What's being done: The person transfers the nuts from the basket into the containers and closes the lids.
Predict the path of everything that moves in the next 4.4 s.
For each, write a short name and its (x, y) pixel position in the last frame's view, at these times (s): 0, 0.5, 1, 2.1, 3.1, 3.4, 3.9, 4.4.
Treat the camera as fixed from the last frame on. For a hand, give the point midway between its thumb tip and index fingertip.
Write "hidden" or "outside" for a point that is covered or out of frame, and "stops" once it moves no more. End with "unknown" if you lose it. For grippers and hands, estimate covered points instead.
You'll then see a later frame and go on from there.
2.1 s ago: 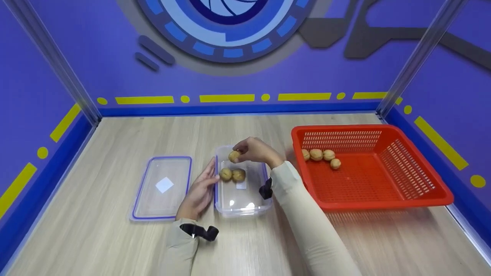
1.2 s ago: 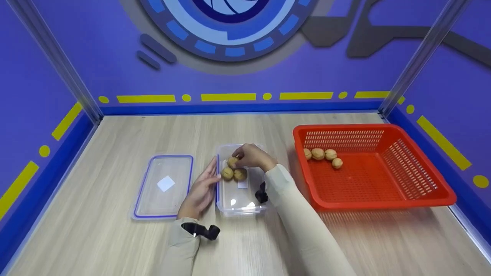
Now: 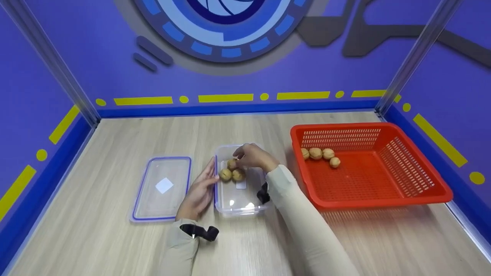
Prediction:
right hand: (237, 163) (237, 158) (253, 147) (305, 142) (315, 154) (315, 156) (315, 160) (315, 160)

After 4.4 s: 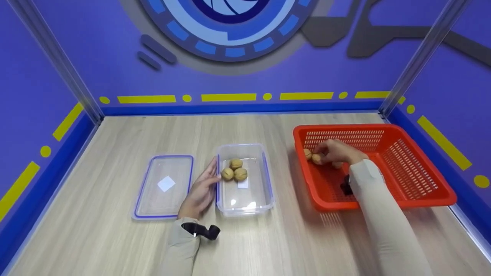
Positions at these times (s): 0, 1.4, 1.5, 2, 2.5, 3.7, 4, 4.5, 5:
walnut: (318, 159) (320, 144) (318, 142) (304, 139) (289, 141) (247, 158) (240, 165) (235, 173) (233, 180)
right hand: (318, 161) (322, 146) (320, 145) (307, 142) (291, 145) (249, 162) (244, 167) (239, 175) (236, 182)

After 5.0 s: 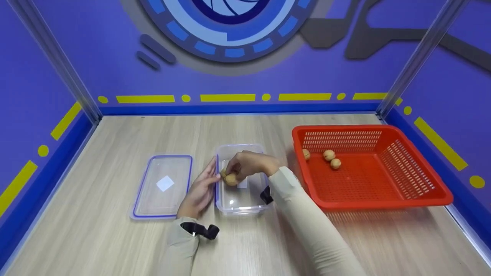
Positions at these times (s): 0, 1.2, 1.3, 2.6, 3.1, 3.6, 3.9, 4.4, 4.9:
right hand: (235, 182) (238, 183) (238, 183) (245, 165) (260, 155) (278, 147) (288, 145) (300, 145) (305, 148)

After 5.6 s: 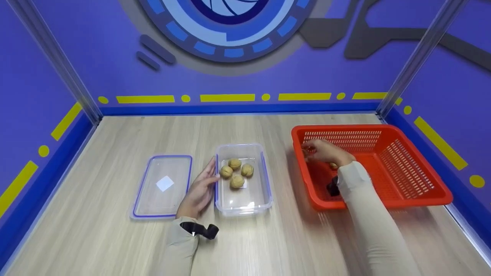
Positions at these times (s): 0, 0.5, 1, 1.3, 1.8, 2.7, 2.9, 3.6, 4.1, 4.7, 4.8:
walnut: (305, 154) (306, 155) (307, 157) (307, 158) (307, 162) (308, 162) (308, 160) (308, 151) (305, 145) (285, 147) (282, 147)
right hand: (305, 157) (306, 161) (307, 162) (308, 164) (309, 168) (308, 166) (310, 164) (311, 155) (308, 149) (289, 150) (285, 151)

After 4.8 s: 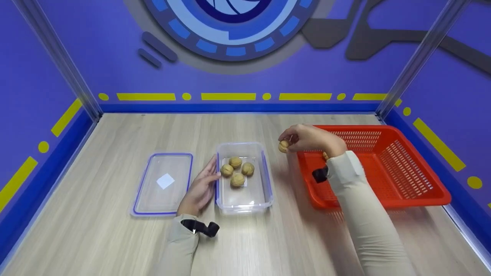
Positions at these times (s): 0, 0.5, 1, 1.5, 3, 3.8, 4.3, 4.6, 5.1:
walnut: (284, 146) (267, 150) (253, 155) (243, 160) (238, 168) stops
right hand: (287, 150) (269, 154) (255, 159) (247, 163) (242, 170) (244, 170) (245, 165) (246, 160) (258, 151)

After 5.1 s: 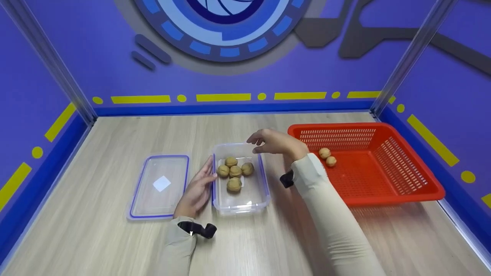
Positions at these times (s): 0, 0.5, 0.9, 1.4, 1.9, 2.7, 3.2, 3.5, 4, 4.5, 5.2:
right hand: (254, 151) (270, 145) (283, 141) (298, 142) (307, 144) (320, 150) (322, 153) (322, 157) (321, 163) (320, 162) (319, 156)

